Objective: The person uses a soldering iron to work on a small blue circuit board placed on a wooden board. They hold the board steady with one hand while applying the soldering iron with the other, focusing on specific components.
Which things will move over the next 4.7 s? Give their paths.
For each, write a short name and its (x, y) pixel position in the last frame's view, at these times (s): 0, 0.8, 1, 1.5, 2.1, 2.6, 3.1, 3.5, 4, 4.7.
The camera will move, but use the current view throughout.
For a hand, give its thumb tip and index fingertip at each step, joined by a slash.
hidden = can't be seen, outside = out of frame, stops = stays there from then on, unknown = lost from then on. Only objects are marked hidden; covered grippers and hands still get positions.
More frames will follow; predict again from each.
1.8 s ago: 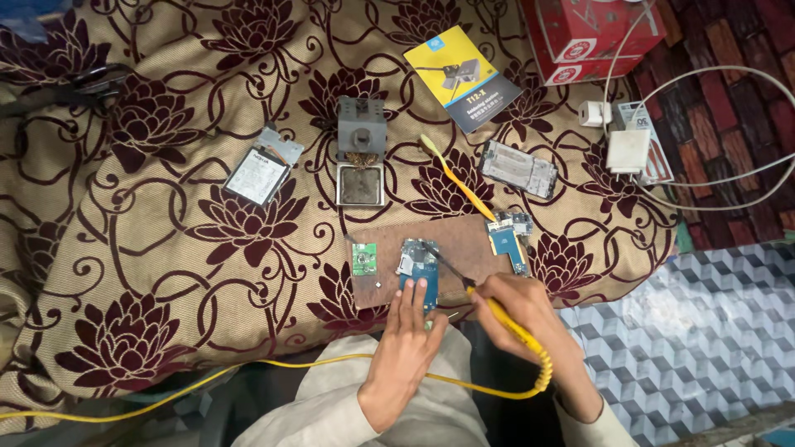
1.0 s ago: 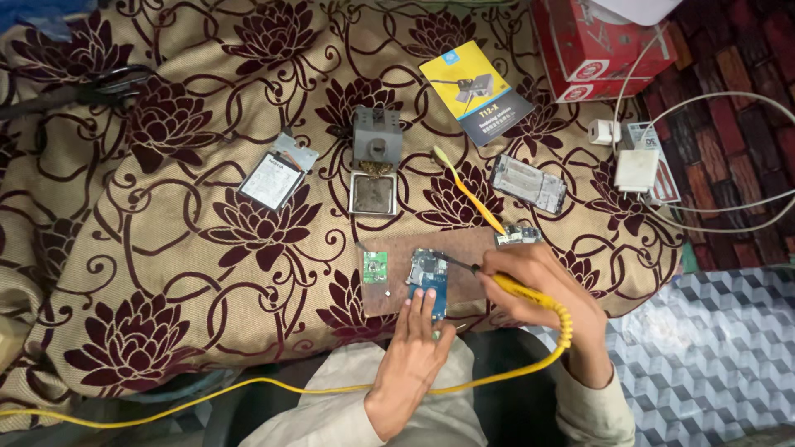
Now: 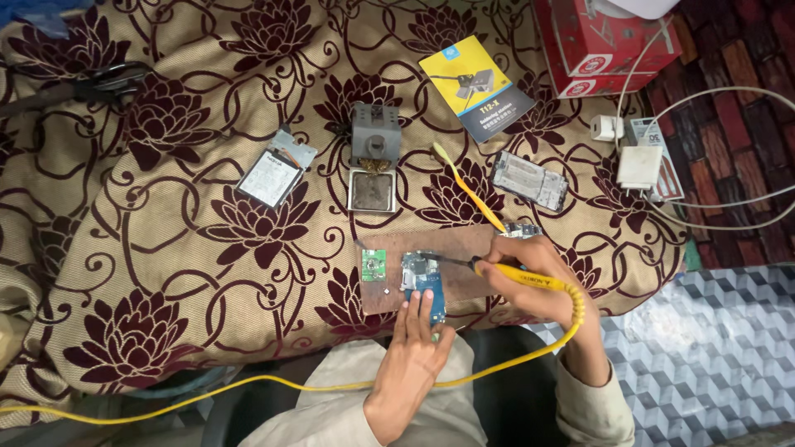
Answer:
yellow soldering iron: (503, 269) (502, 271) (500, 281) (533, 267) (515, 267) (515, 255) (514, 252) (514, 266) (509, 273) (494, 310)
right hand: (482, 270)/(497, 274) (482, 269)/(497, 274) (478, 281)/(492, 279) (513, 259)/(520, 265) (497, 265)/(504, 264) (503, 256)/(509, 264) (506, 248)/(513, 261) (497, 267)/(509, 267) (494, 271)/(498, 273) (473, 298)/(485, 297)

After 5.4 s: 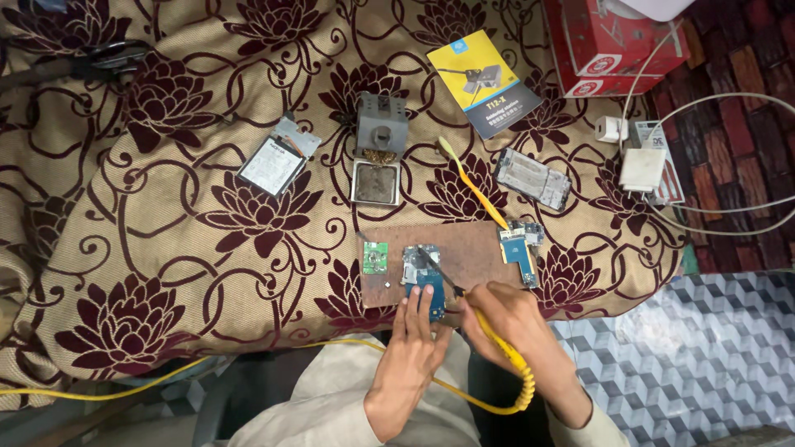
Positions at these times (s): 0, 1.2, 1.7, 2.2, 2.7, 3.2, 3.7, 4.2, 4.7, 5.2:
yellow soldering iron: (482, 322) (470, 336) (461, 342) (462, 342) (457, 338) (449, 349) (455, 342) (467, 330) (451, 343) (445, 349)
right hand: (464, 311)/(472, 307) (455, 321)/(466, 322) (448, 337)/(451, 325) (450, 334)/(454, 324) (447, 328)/(455, 324) (438, 335)/(443, 321) (444, 333)/(449, 325) (459, 313)/(466, 319) (440, 332)/(449, 330) (436, 342)/(442, 333)

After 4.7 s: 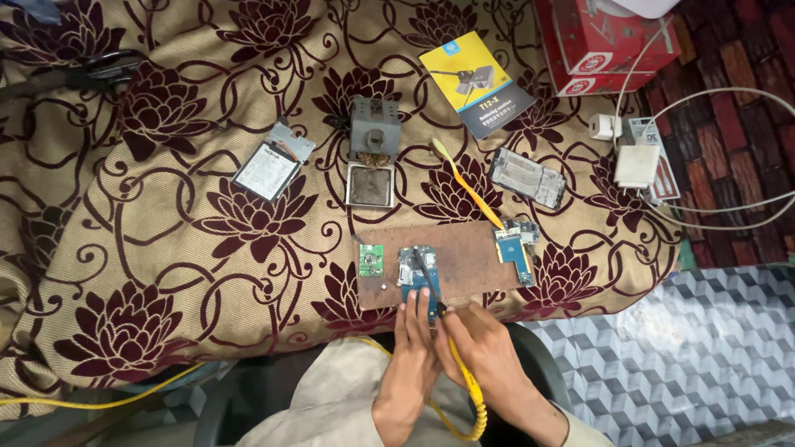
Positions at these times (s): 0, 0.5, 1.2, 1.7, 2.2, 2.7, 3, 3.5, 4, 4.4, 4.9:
yellow soldering iron: (451, 343) (445, 348) (465, 333) (464, 338) (450, 346) (452, 344) (461, 339) (463, 332) (469, 340) (475, 346) (478, 341)
blue circuit board with silver slot: (419, 278) (419, 279) (420, 280) (420, 279) (420, 279) (420, 278) (420, 280) (419, 280) (417, 290) stops
left hand: (432, 350)/(431, 308) (431, 354)/(434, 309) (431, 353)/(421, 319) (429, 356)/(425, 319) (432, 352)/(432, 309) (430, 360)/(431, 318) (432, 363)/(433, 318) (441, 346)/(441, 306) (427, 345)/(430, 325) stops
right hand: (440, 332)/(448, 330) (436, 342)/(442, 333) (456, 318)/(462, 322) (452, 328)/(458, 326) (440, 335)/(447, 333) (440, 335)/(447, 329) (447, 329)/(457, 328) (447, 324)/(458, 317) (453, 332)/(467, 333) (459, 338)/(474, 340) (460, 330)/(477, 334)

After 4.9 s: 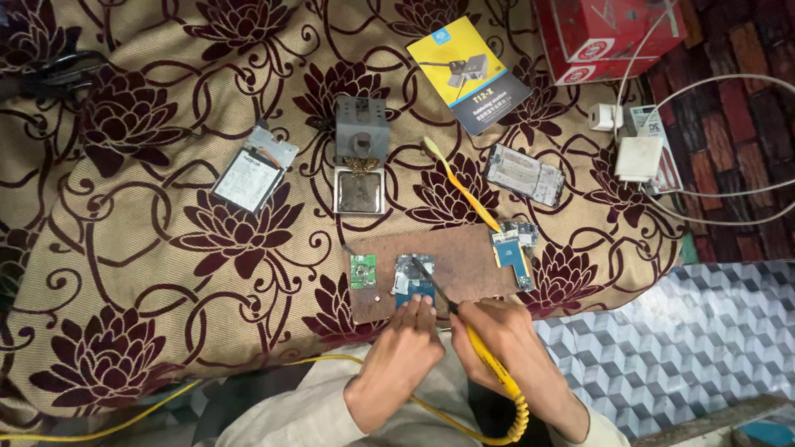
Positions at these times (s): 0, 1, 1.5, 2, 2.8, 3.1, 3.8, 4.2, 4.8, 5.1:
yellow soldering iron: (475, 338) (475, 332) (483, 326) (499, 307) (499, 307) (497, 306) (494, 314) (498, 307) stops
left hand: (418, 345)/(423, 318) (408, 333)/(413, 319) (413, 332)/(414, 323) (418, 332)/(417, 324) (421, 341)/(417, 334) (421, 338)/(418, 331) (424, 342)/(419, 334) (421, 344)/(418, 336) (419, 340)/(415, 331) (416, 333)/(414, 321)
right hand: (456, 327)/(473, 331) (458, 326)/(465, 319) (462, 315)/(475, 314) (474, 292)/(484, 296) (474, 291)/(482, 295) (471, 295)/(482, 299) (468, 303)/(481, 303) (473, 292)/(484, 298) stops

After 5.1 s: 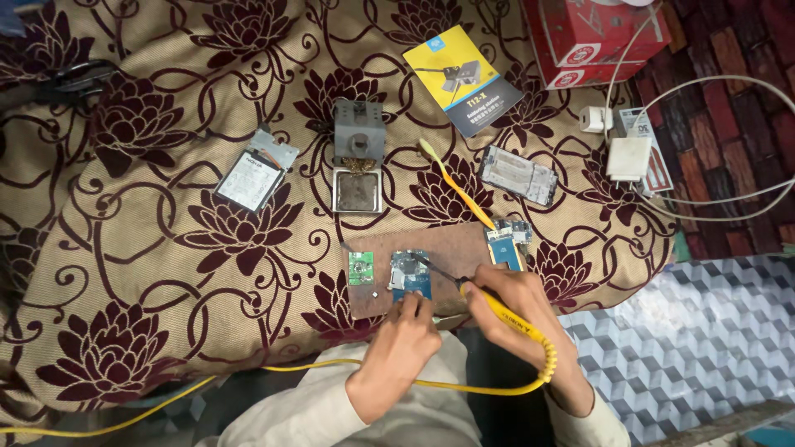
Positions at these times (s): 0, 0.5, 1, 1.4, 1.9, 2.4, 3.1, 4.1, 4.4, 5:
yellow soldering iron: (496, 307) (496, 307) (508, 301) (526, 293) (534, 289) (542, 282) (547, 261) (545, 214) (539, 208) (515, 196)
blue circuit board with silver slot: (410, 281) (416, 271) (417, 270) (421, 269) (419, 256) (419, 260) stops
left hand: (416, 337)/(414, 326) (411, 322)/(414, 296) (414, 323)/(417, 294) (415, 317)/(420, 291) (400, 294)/(408, 269) (397, 297)/(407, 273) (397, 297)/(407, 277) (401, 295)/(410, 271) stops
right hand: (468, 292)/(481, 298) (476, 291)/(486, 298) (485, 289)/(491, 295) (504, 281)/(508, 287) (515, 280)/(518, 288) (521, 273)/(529, 285) (529, 254)/(538, 268) (525, 219)/(533, 228) (518, 215)/(528, 222) (495, 208)/(507, 213)

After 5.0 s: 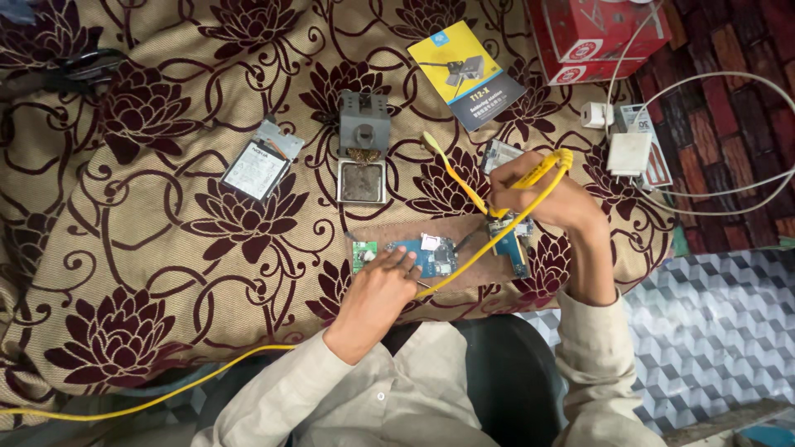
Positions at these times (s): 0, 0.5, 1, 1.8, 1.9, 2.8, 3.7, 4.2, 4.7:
yellow soldering iron: (515, 192) (510, 189) (503, 188) (504, 194) (499, 190) (507, 197) (503, 186) (501, 192) (508, 201)
right hand: (495, 204)/(508, 209) (488, 201)/(510, 205) (480, 190)/(498, 199) (484, 196)/(494, 209) (480, 190)/(492, 200) (488, 192)/(497, 209) (486, 177)/(502, 199) (485, 185)/(504, 204) (484, 197)/(498, 212)

